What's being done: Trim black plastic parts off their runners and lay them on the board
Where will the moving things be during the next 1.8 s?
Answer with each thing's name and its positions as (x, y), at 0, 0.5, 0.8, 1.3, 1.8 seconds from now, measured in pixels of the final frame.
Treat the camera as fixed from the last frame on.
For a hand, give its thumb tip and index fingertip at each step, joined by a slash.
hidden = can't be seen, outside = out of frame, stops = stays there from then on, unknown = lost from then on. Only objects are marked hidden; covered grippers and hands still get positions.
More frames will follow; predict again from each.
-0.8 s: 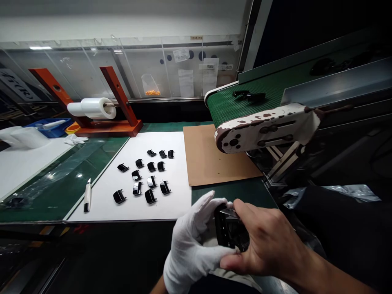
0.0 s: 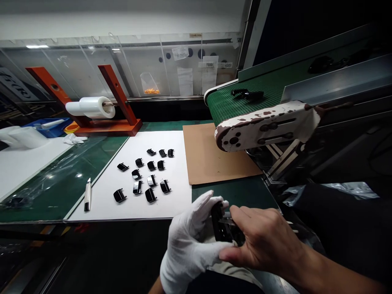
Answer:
right hand: (222, 260)/(238, 231) (221, 268)/(235, 226) (221, 262)/(236, 227) (219, 256)/(237, 231) (221, 267)/(236, 225)

